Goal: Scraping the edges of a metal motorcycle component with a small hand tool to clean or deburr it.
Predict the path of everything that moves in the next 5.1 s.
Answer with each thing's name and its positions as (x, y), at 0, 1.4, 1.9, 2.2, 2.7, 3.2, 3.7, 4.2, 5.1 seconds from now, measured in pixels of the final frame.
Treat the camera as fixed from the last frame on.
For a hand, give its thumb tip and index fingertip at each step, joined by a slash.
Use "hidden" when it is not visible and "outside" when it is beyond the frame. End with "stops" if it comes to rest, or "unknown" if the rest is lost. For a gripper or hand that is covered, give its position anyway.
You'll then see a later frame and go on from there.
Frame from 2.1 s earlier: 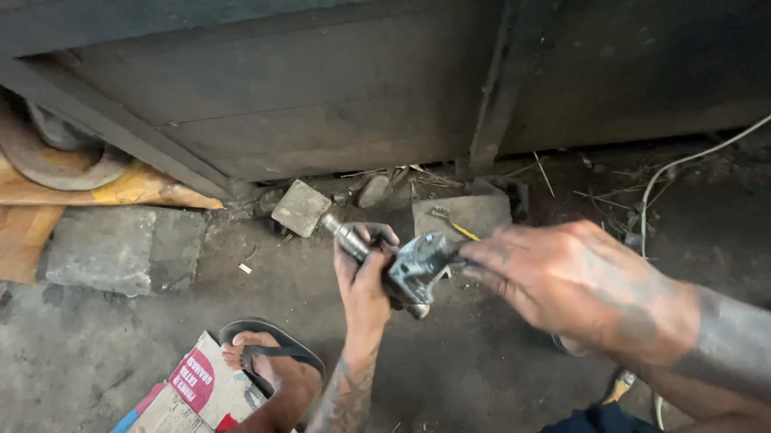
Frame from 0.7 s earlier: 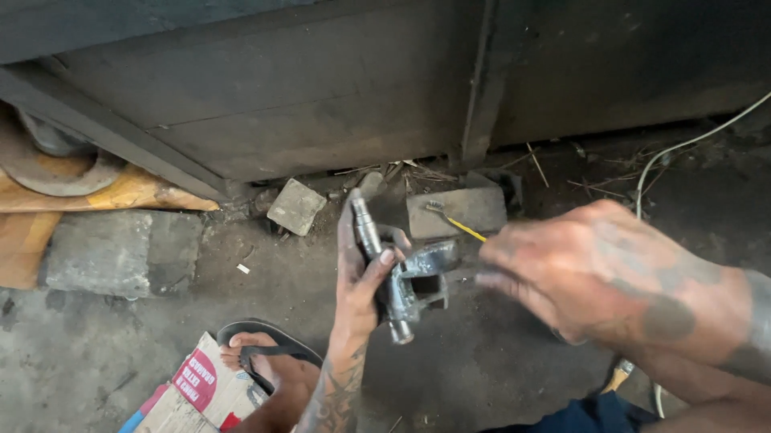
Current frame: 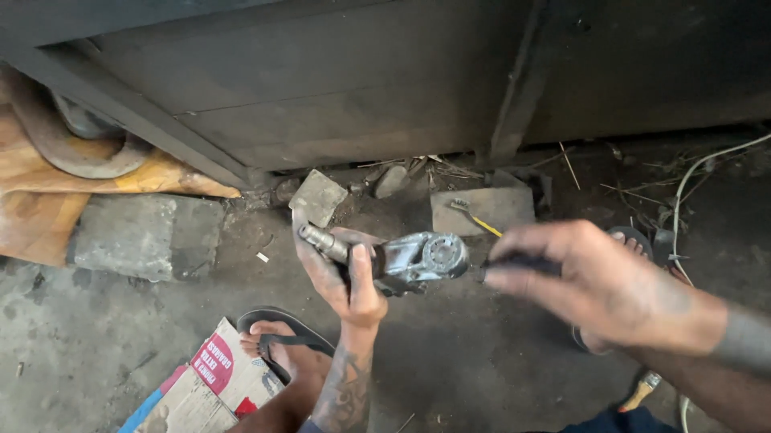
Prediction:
gray-green metal motorcycle bracket with shaft: (402, 261) (395, 208) (356, 326) (362, 309) (294, 234) (325, 247) (365, 210) (432, 186) (402, 206)
black-handled screwdriver: (492, 266) (739, 86) (630, 195) (632, 227) (537, 206) (493, 199) (482, 204) hidden hidden
left hand: (358, 253)/(303, 211) (386, 185)/(385, 134) (345, 302)/(379, 337) (333, 297)/(308, 322) (248, 221)/(217, 201) (290, 217)/(268, 194) (341, 180)/(319, 157) (417, 199)/(418, 182) (353, 180)/(392, 181)
right hand: (503, 288)/(492, 285) (732, 96)/(759, 65) (655, 196)/(642, 167) (661, 231)/(646, 197) (545, 211)/(538, 186) (507, 206)/(506, 196) (492, 211)/(505, 207) (464, 162)/(453, 164) (420, 180)/(419, 162)

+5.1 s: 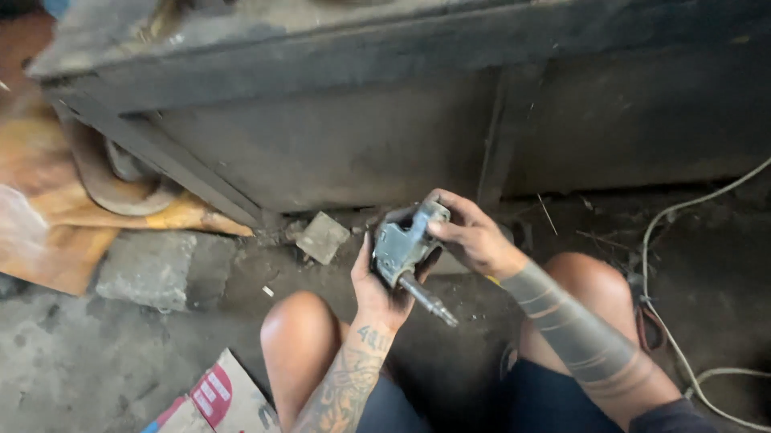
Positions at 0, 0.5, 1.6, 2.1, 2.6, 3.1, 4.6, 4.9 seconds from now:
gray-green metal motorcycle bracket with shaft: (405, 250) (387, 247) (349, 241) (363, 251) (360, 252) (361, 257) (377, 280) (376, 281)
yellow-handled wire brush: (492, 279) (492, 279) (460, 241) (419, 253) (436, 227) (437, 230) (467, 241) (463, 244)
left hand: (365, 228)/(396, 230) (342, 232)/(366, 212) (308, 234)/(326, 219) (328, 241)/(336, 222) (328, 239)/(331, 238) (331, 246)/(338, 239) (342, 282)/(364, 255) (341, 281)/(363, 253)
right hand: (420, 228)/(419, 215) (472, 247)/(474, 239) (489, 251)/(479, 229) (437, 259)/(437, 252) (453, 236)/(454, 229) (457, 233)/(458, 225) (465, 236)/(477, 228) (461, 243)/(475, 229)

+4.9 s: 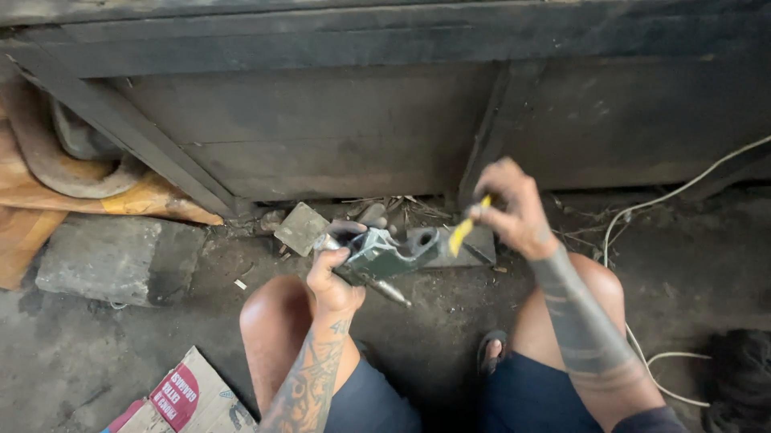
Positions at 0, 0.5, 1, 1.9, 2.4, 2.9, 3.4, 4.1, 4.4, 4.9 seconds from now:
gray-green metal motorcycle bracket with shaft: (383, 257) (381, 260) (380, 264) (379, 268) (375, 270) (381, 272) (383, 273) (382, 268) (388, 284) (384, 294)
yellow-handled wire brush: (471, 220) (474, 222) (472, 227) (467, 231) (469, 233) (466, 246) (469, 251) (470, 230) (459, 252) (433, 243)
left hand: (347, 257)/(368, 229) (343, 254)/(365, 232) (340, 253)/(363, 232) (341, 249)/(359, 237) (340, 251)/(356, 240) (344, 253)/(360, 244) (349, 252)/(364, 244) (347, 252)/(355, 243) (355, 263)/(356, 251) (354, 275)/(355, 261)
right hand: (467, 220)/(477, 206) (467, 221)/(478, 208) (467, 225)/(474, 210) (463, 236)/(467, 217) (459, 237)/(471, 220) (459, 241)/(470, 226) (463, 248)/(476, 229) (464, 238)/(481, 217) (452, 250)/(471, 227) (422, 248)/(444, 229)

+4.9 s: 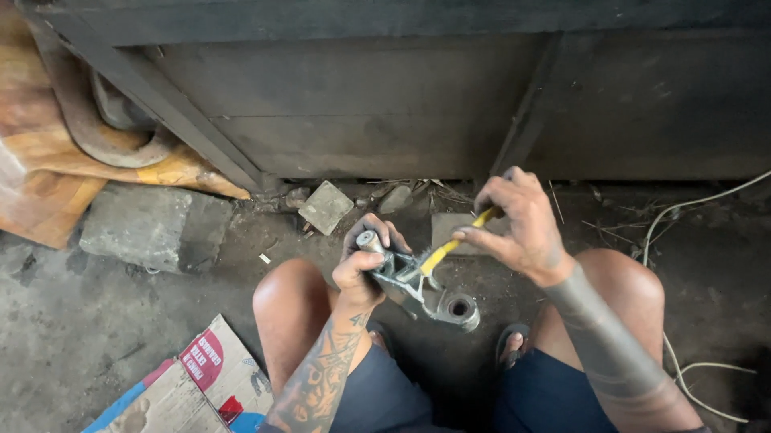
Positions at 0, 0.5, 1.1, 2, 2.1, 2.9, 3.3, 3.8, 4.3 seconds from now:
gray-green metal motorcycle bracket with shaft: (410, 283) (407, 275) (397, 274) (397, 276) (397, 277) (400, 281) (397, 281) (405, 281) (406, 289)
yellow-handled wire brush: (464, 235) (479, 226) (481, 218) (460, 224) (467, 219) (450, 249) (465, 237) (452, 242) (464, 240)
left hand: (379, 261)/(381, 247) (379, 265)/(375, 249) (366, 256)/(367, 243) (362, 260)/(365, 247) (363, 260)/(365, 247) (370, 263)/(374, 248) (366, 256)/(371, 244) (376, 259)/(379, 246) (364, 251)/(385, 244)
right hand: (452, 239)/(477, 220) (458, 238)/(490, 217) (473, 215)/(503, 204) (455, 224)/(477, 211) (460, 221)/(481, 208) (445, 250)/(462, 233) (467, 232)/(485, 214) (451, 240)/(466, 223) (461, 235)/(480, 222)

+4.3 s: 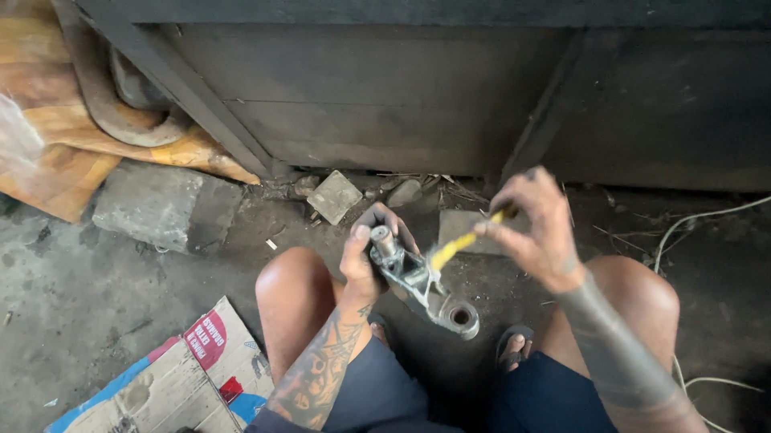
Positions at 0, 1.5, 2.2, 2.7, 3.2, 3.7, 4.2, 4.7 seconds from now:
gray-green metal motorcycle bracket with shaft: (414, 281) (426, 269) (433, 287) (436, 296) (436, 299) (431, 296) (409, 252) (448, 217)
yellow-handled wire brush: (475, 235) (453, 237) (448, 254) (448, 251) (446, 249) (490, 179) (430, 224) (500, 177)
left hand: (374, 241)/(395, 236) (350, 232)/(406, 222) (366, 219)/(406, 215) (366, 214)/(410, 217) (378, 209)/(413, 220) (382, 210)/(420, 227) (368, 192)/(376, 208) (399, 226)/(413, 215)
right hand: (473, 229)/(492, 217) (449, 236)/(471, 220) (450, 248)/(473, 222) (455, 246)/(475, 220) (453, 236)/(471, 214) (495, 174)/(503, 175) (392, 287)/(412, 221) (457, 240)/(459, 198)

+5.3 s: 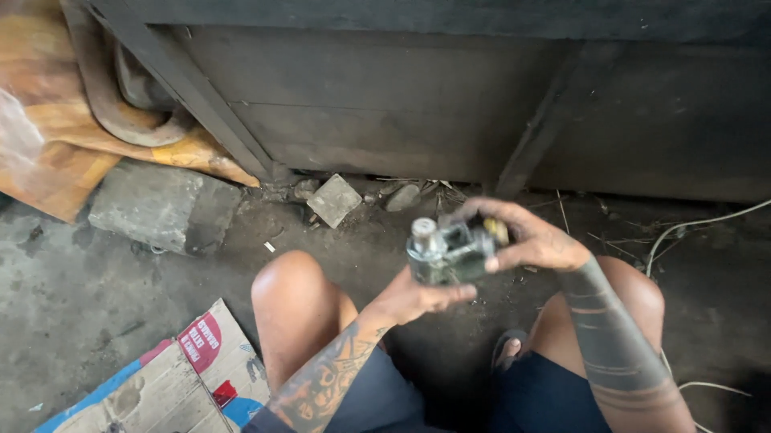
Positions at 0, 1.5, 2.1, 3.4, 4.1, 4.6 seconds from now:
gray-green metal motorcycle bracket with shaft: (448, 255) (407, 223) (405, 219) (404, 226) (410, 234) (413, 235)
yellow-handled wire brush: (495, 230) (425, 225) (422, 224) (425, 227) (425, 202) (535, 160)
left hand: (480, 293)/(459, 289) (426, 247)/(422, 260) (425, 243)/(419, 246) (428, 254)/(421, 269) (429, 257)/(427, 259) (426, 263)/(409, 265)
right hand: (475, 264)/(459, 202) (426, 249)/(443, 272) (426, 247)/(446, 272) (430, 244)/(445, 278) (437, 222)/(440, 252) (525, 177)/(510, 163)

